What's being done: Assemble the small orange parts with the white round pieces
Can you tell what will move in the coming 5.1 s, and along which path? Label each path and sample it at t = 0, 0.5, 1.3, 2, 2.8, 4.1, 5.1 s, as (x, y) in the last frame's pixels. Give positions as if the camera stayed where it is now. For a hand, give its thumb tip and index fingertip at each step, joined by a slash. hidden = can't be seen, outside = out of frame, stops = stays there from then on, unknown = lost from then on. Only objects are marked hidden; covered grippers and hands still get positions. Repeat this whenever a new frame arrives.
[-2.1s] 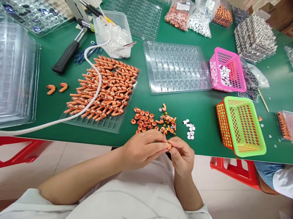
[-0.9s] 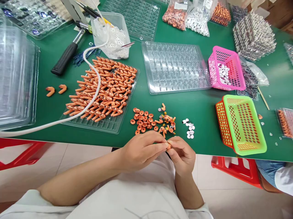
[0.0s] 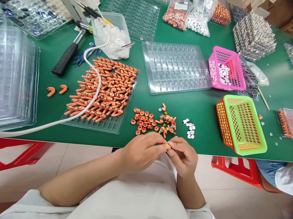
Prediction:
left hand: (161, 149)/(170, 150) (162, 150)/(171, 149) (161, 150)/(170, 150) (168, 143)/(165, 145) (169, 146)/(163, 148) (167, 146)/(172, 147) (165, 147)/(180, 147)

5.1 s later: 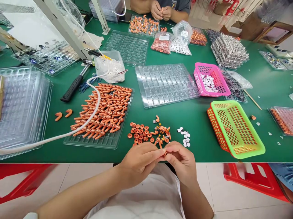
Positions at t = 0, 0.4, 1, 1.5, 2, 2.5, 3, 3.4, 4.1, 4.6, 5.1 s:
small orange earbud-shaped part: (164, 155) (164, 156) (164, 156) (161, 155) (162, 156) (163, 153) (161, 156) (161, 159) (157, 159) (160, 155) (162, 157)
left hand: (158, 157)/(171, 154) (162, 159)/(167, 156) (165, 157)/(164, 155) (162, 156)/(158, 155) (163, 158)/(157, 156) (164, 168)/(164, 141) (166, 169)/(168, 148) (168, 170)/(169, 148) (165, 168)/(165, 149) (165, 167)/(166, 145) (163, 157)/(164, 149)
right hand: (166, 157)/(166, 152) (166, 158)/(165, 154) (165, 159)/(163, 155) (162, 160)/(162, 155) (159, 162)/(157, 148) (163, 160)/(160, 150) (161, 163)/(158, 153) (162, 166)/(158, 155) (160, 167)/(155, 155) (162, 160)/(158, 151) (163, 161)/(159, 153)

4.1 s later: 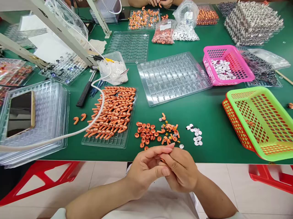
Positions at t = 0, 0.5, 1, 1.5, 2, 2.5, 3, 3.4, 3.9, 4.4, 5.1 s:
small orange earbud-shaped part: (163, 161) (166, 156) (168, 159) (169, 163) (169, 160) (170, 156) (169, 160) (167, 162) (165, 164) (161, 155) (169, 148)
left hand: (171, 172)/(171, 150) (172, 169)/(173, 145) (169, 159)/(170, 149) (171, 165)/(167, 162) (169, 160)/(172, 161) (169, 155)/(173, 156) (176, 173)/(176, 149) (175, 174)/(175, 152) (173, 175)/(173, 155) (169, 161)/(167, 146) (167, 152)/(169, 154)
right hand: (167, 169)/(159, 157) (168, 161)/(163, 152) (170, 163)/(164, 154) (172, 167)/(162, 157) (168, 166)/(164, 150) (170, 163)/(163, 149) (170, 165)/(165, 155) (170, 168)/(164, 159) (170, 170)/(162, 160) (165, 161)/(157, 153) (166, 150)/(164, 149)

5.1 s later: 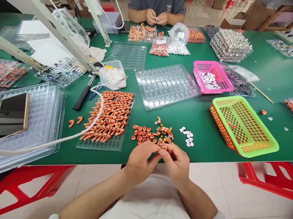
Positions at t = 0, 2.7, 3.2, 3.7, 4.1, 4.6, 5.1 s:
small orange earbud-shaped part: (163, 148) (107, 140) hidden hidden hidden hidden hidden
left hand: (162, 152)/(163, 153) (109, 140)/(111, 143) (122, 142)/(119, 142) (161, 146)/(164, 144) (164, 142)/(164, 142) (165, 138)/(173, 135) (165, 135)/(171, 134)

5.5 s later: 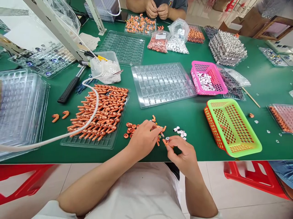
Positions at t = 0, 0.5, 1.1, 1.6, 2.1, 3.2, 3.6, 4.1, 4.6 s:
small orange earbud-shaped part with yellow tab: (165, 142) (167, 152) (168, 156) (166, 156) (168, 149) (163, 151) (163, 150) (163, 160) hidden
small white ring piece: hidden hidden hidden hidden hidden (161, 149) (161, 148) (161, 161) (159, 168)
left hand: (157, 131)/(163, 130) (166, 148)/(168, 148) (164, 148)/(161, 151) (163, 146)/(160, 148) (166, 145)/(166, 140) (157, 152)/(162, 152) (158, 151)/(161, 152) (161, 157)/(159, 155) (161, 166)/(158, 167)
right hand: (169, 147)/(168, 150) (171, 158)/(166, 158) (168, 158)/(160, 153) (167, 158)/(159, 150) (167, 150)/(163, 145) (164, 153)/(163, 152) (164, 152)/(162, 151) (165, 160)/(161, 159) (163, 167)/(160, 166)

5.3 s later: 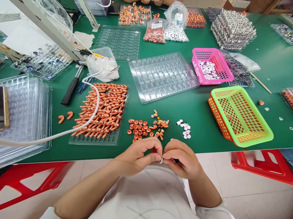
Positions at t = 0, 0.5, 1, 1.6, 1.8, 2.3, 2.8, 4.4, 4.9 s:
small white ring piece: (161, 161) (161, 161) (161, 162) (161, 165) (161, 165) (159, 162) (151, 143) hidden hidden
left hand: (162, 155)/(159, 161) (161, 155)/(159, 162) (161, 157)/(161, 159) (159, 159)/(158, 164) (159, 159)/(158, 164) (157, 157)/(157, 162) (147, 140)/(147, 146) (104, 63)/(100, 57) unknown
right hand: (166, 159)/(164, 160) (164, 159)/(164, 162) (165, 160)/(165, 161) (165, 163)/(163, 165) (164, 163)/(163, 165) (163, 160)/(162, 159) (169, 151)/(169, 155) unknown

